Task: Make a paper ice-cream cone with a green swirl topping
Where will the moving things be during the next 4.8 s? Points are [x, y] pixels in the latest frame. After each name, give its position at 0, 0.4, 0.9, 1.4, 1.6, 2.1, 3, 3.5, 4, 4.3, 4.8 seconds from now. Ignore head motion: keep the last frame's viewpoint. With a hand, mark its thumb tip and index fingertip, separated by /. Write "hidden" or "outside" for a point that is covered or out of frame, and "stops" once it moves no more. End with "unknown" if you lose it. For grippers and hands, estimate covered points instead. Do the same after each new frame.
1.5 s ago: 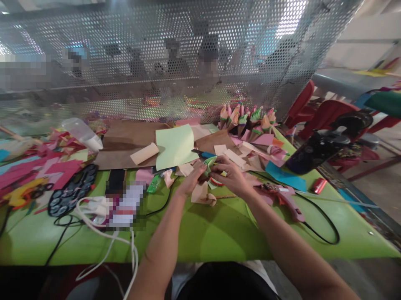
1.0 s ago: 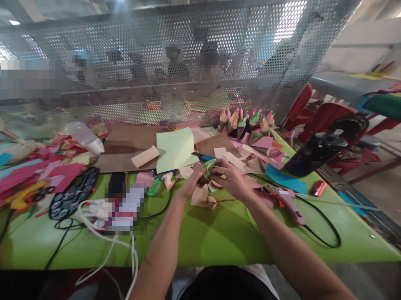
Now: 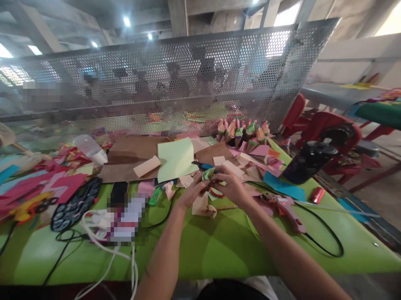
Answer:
left hand: [209, 182]/[212, 177] [209, 181]/[209, 178] [206, 180]/[208, 175] [204, 180]/[206, 174] [205, 180]/[207, 174] [204, 179]/[206, 174] stops

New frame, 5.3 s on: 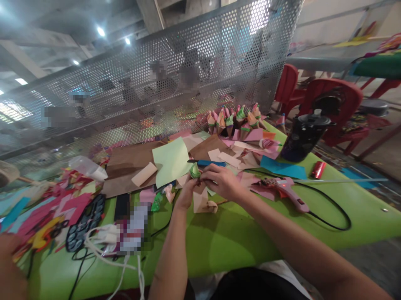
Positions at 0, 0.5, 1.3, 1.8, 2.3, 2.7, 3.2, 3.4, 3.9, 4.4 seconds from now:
brown paper cone with green swirl: [195, 173] [198, 174] [202, 177] [199, 179] [201, 181] [199, 179] [199, 180] [195, 177] [201, 178] [204, 180]
pink hot glue gun: [287, 188] [287, 188] [287, 188] [287, 188] [287, 188] [287, 188] [287, 188] [287, 188] [286, 186] [288, 179]
right hand: [205, 180]/[200, 182] [206, 177]/[200, 177] [208, 175]/[205, 174] [202, 179]/[198, 180] [203, 177]/[204, 184] [200, 184]/[202, 181] [208, 170]/[207, 169] [219, 162]/[217, 160] [291, 194]/[295, 189] [288, 190]/[291, 183]

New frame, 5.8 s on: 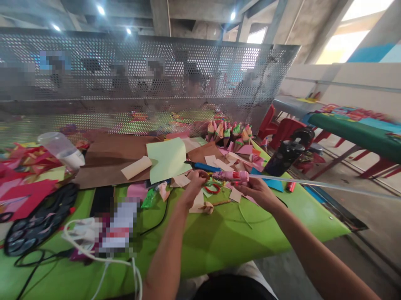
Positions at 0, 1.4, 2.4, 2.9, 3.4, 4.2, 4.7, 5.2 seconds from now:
pink hot glue gun: [236, 178] [230, 178] [232, 178] [232, 178] [231, 178] [232, 177] [261, 171] hidden
right hand: [232, 186]/[231, 187] [228, 185]/[234, 189] [230, 185]/[241, 191] [230, 184]/[241, 190] [229, 185]/[238, 190] [229, 184]/[234, 188] [255, 179]/[257, 188] unknown

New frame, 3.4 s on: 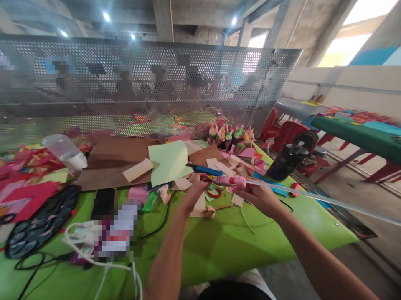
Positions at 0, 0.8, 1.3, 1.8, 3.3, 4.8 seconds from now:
brown paper cone with green swirl: [205, 180] [205, 180] [203, 180] [204, 182] [213, 185] [216, 189]
pink hot glue gun: [234, 182] [235, 181] [265, 175] hidden [271, 196] [271, 196]
right hand: [231, 188]/[240, 194] [231, 188]/[236, 192] [258, 183]/[260, 192] unknown

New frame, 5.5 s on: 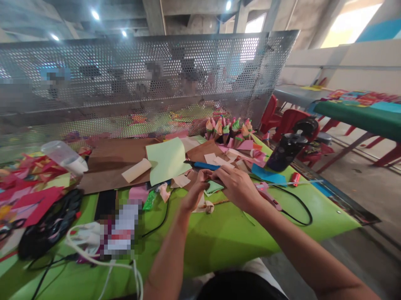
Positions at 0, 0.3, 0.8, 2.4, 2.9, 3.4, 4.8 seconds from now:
brown paper cone with green swirl: [212, 185] [213, 186] [213, 187] [211, 183] [209, 177] [204, 175] [201, 177]
left hand: [211, 184]/[212, 176] [211, 185]/[212, 176] [210, 187]/[211, 177] [211, 185]/[209, 179] [204, 176]/[202, 172] [201, 175]/[206, 174] [197, 170]/[203, 175]
right hand: [222, 180]/[215, 182] [214, 178]/[212, 178] [215, 178]/[211, 179] [211, 178]/[208, 179] [211, 181]/[202, 176] [206, 177]/[202, 177] [212, 180]/[208, 180]

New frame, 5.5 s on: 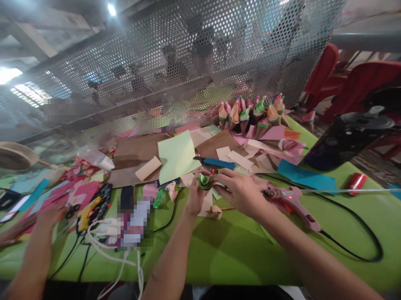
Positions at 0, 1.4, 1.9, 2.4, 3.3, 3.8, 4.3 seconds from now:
right hand: [215, 184]/[211, 185] [215, 182]/[210, 181] [215, 181]/[210, 184] [215, 180]/[215, 182] [212, 183]/[203, 180] [214, 183]/[205, 179] [215, 182]/[207, 176]

